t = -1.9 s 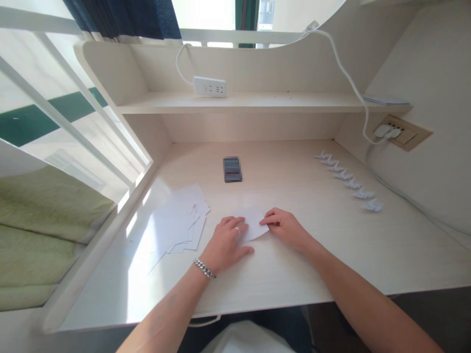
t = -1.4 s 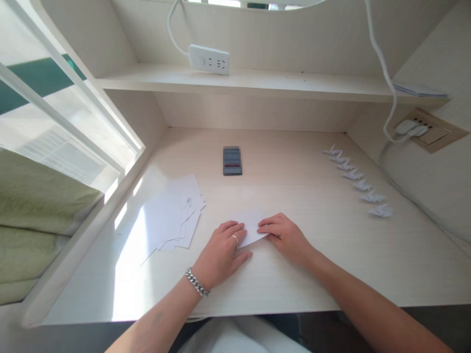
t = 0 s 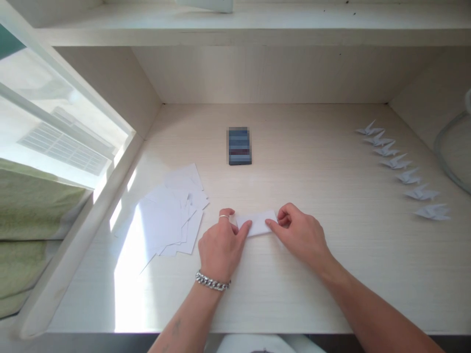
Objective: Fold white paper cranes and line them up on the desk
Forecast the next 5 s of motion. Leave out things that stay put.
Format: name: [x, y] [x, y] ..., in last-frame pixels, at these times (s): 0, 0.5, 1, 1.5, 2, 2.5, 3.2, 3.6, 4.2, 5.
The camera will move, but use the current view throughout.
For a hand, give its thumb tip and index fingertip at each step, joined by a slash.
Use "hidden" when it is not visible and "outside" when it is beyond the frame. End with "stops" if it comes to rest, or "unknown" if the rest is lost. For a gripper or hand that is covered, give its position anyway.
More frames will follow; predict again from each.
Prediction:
left hand: [245, 222]/[233, 215] [244, 221]/[233, 216] [245, 220]/[233, 217] [245, 221]/[233, 218] [245, 221]/[234, 222] [245, 221]/[235, 229] [246, 221]/[235, 229] [245, 220]/[237, 225] [245, 219]/[237, 225] [254, 220]/[248, 219]
right hand: [270, 220]/[280, 222] [271, 219]/[280, 223] [271, 218]/[281, 222] [271, 218]/[281, 223] [271, 217]/[281, 223] [272, 218]/[281, 222] [272, 217]/[281, 222] [271, 216]/[280, 222] [271, 216]/[280, 222] [278, 213]/[279, 212]

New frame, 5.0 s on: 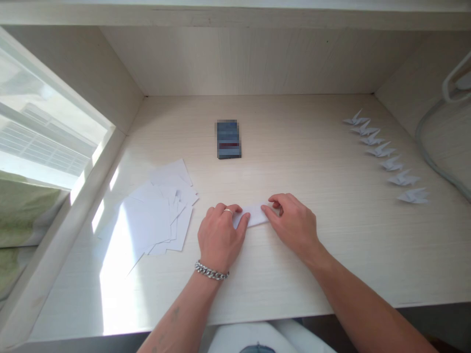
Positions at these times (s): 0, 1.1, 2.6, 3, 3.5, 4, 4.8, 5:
white sheet of origami paper: [254, 215] [248, 215] [248, 219] [248, 218] [253, 215] [250, 216] [245, 212] [247, 223]
left hand: [245, 214]/[239, 213] [249, 249]/[252, 228] [246, 253]/[249, 231] [229, 250]/[229, 234] [236, 233]/[237, 237] [240, 233]/[238, 239] [240, 210]/[241, 212] [236, 214]/[238, 218]
right hand: [268, 206]/[269, 204] [262, 251]/[262, 223] [251, 251]/[251, 226] [242, 257]/[243, 229] [274, 235]/[269, 223] [258, 226]/[253, 224] [251, 210]/[248, 215] [262, 217]/[258, 225]

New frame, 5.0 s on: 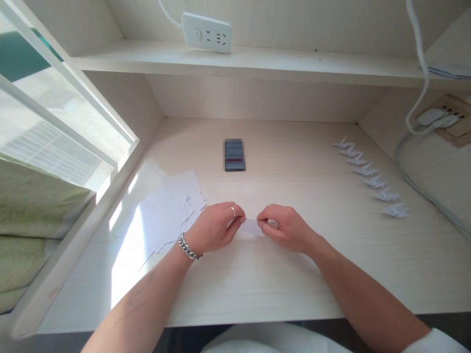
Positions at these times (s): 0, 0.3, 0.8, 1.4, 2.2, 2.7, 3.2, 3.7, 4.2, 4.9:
white sheet of origami paper: [250, 227] [253, 228] [251, 234] [255, 217] [253, 200] [255, 207] [259, 221] [257, 219] [258, 223] [262, 231]
left hand: [241, 218]/[242, 222] [242, 220]/[243, 224] [244, 226]/[246, 231] [245, 212]/[239, 220] [247, 196]/[245, 196] [250, 209]/[248, 203] [250, 214]/[250, 210] [248, 212]/[246, 207] [249, 214]/[248, 211] [248, 216]/[251, 216]
right hand: [263, 222]/[259, 229] [265, 221]/[261, 225] [258, 226]/[254, 232] [266, 208]/[266, 211] [257, 193]/[254, 195] [266, 195]/[261, 195] [258, 209]/[254, 210] [258, 208]/[257, 210] [256, 212]/[251, 209] [258, 213]/[251, 213]

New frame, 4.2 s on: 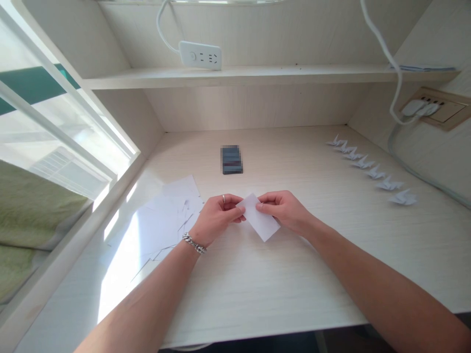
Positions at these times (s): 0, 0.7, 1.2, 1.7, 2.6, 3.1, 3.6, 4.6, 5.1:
white sheet of origami paper: [258, 218] [262, 223] [260, 224] [259, 223] [258, 226] [259, 227] [257, 227] stops
left hand: [248, 208]/[248, 206] [247, 210]/[249, 210] [248, 207]/[248, 205] [246, 206]/[248, 199] [247, 207]/[247, 199] [250, 205]/[247, 196] stops

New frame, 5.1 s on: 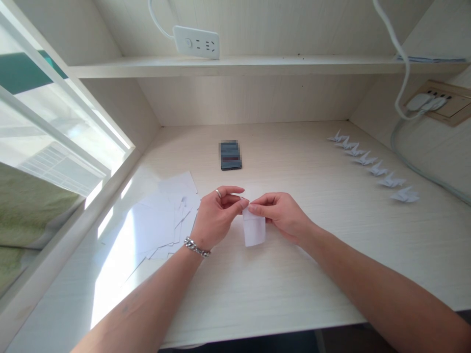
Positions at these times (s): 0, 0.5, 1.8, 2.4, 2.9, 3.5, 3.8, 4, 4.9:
white sheet of origami paper: [254, 226] [255, 227] [258, 226] [256, 224] [252, 218] [252, 217] [253, 221] [256, 220] [242, 206]
left hand: [249, 201]/[243, 193] [249, 203]/[244, 194] [249, 200]/[247, 198] [250, 199]/[248, 207] [253, 208]/[246, 204] [251, 205]/[244, 205] [252, 202]/[248, 209] [240, 192]/[236, 203] [238, 193]/[232, 197]
right hand: [249, 208]/[250, 209] [247, 209]/[250, 209] [250, 207]/[251, 210] [249, 206]/[249, 209] [251, 206]/[250, 207] [253, 204]/[256, 212] [251, 207]/[254, 214] [255, 205]/[258, 211] [264, 202]/[266, 206]

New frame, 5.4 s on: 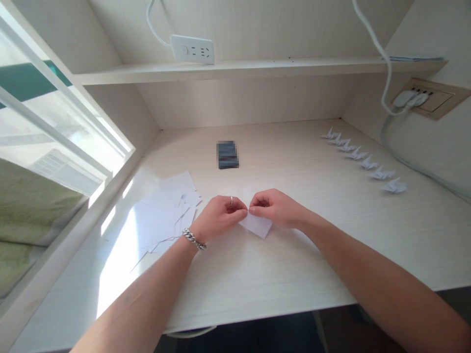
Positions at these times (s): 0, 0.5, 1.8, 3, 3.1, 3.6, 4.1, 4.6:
white sheet of origami paper: [255, 223] [264, 210] [244, 194] [248, 203] [246, 204] [247, 202] [250, 205] [252, 207]
left hand: [244, 212]/[246, 217] [240, 207]/[239, 207] [236, 191]/[231, 194] [246, 202]/[242, 195] [246, 202]/[244, 198] [246, 200]/[244, 196] [245, 194]/[240, 206] [247, 196]/[241, 208]
right hand: [251, 210]/[254, 215] [261, 199]/[263, 203] [257, 190]/[257, 190] [250, 197]/[248, 198] [250, 198]/[247, 200] [251, 197]/[248, 199] [249, 196]/[249, 203] [249, 197]/[250, 207]

